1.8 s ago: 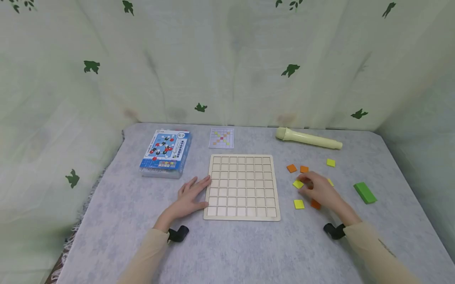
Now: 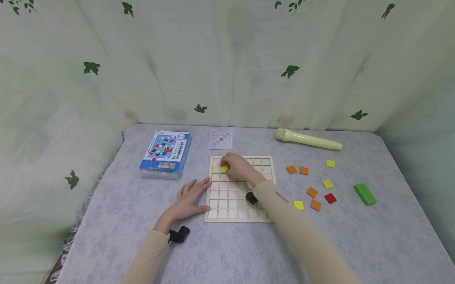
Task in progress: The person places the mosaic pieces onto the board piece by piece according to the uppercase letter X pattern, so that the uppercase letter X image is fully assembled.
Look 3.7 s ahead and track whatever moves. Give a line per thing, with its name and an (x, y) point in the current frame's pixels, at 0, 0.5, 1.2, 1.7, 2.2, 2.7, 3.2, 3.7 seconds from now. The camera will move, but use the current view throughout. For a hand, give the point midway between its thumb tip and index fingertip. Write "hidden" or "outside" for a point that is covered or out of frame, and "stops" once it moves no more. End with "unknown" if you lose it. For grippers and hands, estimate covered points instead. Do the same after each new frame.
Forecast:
orange square tile: (291, 170) (291, 170) (291, 170) (266, 167) (259, 168) stops
yellow square tile: (328, 184) (328, 184) (328, 184) (328, 184) (328, 184) (328, 184) (329, 184) (296, 175)
right hand: (219, 168) (267, 166) (284, 170) (259, 168) (252, 169) (293, 171) (319, 185) (288, 176)

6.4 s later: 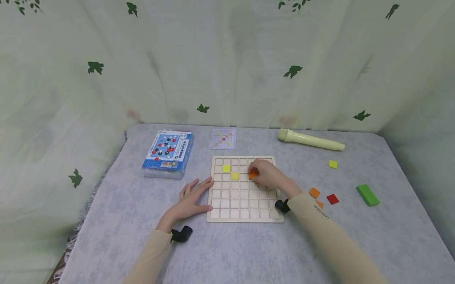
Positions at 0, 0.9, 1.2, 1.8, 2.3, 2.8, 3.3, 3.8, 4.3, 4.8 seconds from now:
red square tile: (333, 199) (333, 199) (332, 198) (323, 192) (267, 182) (244, 185) stops
orange square tile: (314, 192) (314, 192) (314, 192) (314, 192) (314, 192) (314, 192) (314, 192) (314, 192) (300, 187) (244, 187)
right hand: (244, 176) (305, 184) (324, 196) (316, 193) (262, 184) (238, 185) (263, 182) (307, 192) (292, 187) (239, 188)

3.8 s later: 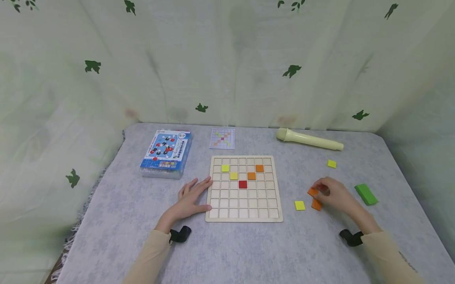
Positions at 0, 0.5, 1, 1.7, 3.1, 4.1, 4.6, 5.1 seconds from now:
orange square tile: (313, 192) (299, 186) (243, 187) (233, 193) stops
yellow square tile: (299, 205) (299, 205) (299, 205) (299, 205) (259, 194) (253, 193) stops
orange square tile: (316, 205) (316, 205) (316, 205) (316, 205) (316, 205) (317, 205) (290, 197) (234, 201)
right hand: (305, 191) (291, 187) (238, 188) (228, 193) (254, 194) (305, 205) (280, 199) (227, 202)

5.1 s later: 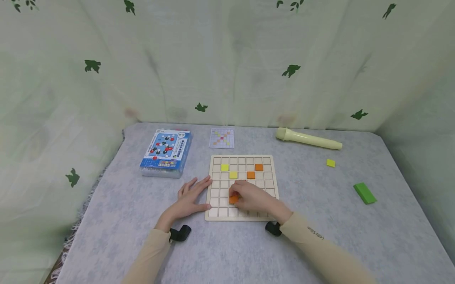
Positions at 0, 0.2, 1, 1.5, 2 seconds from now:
orange square tile: (233, 200) (225, 202) stops
right hand: (227, 201) (218, 203) (301, 170) (318, 167) unknown

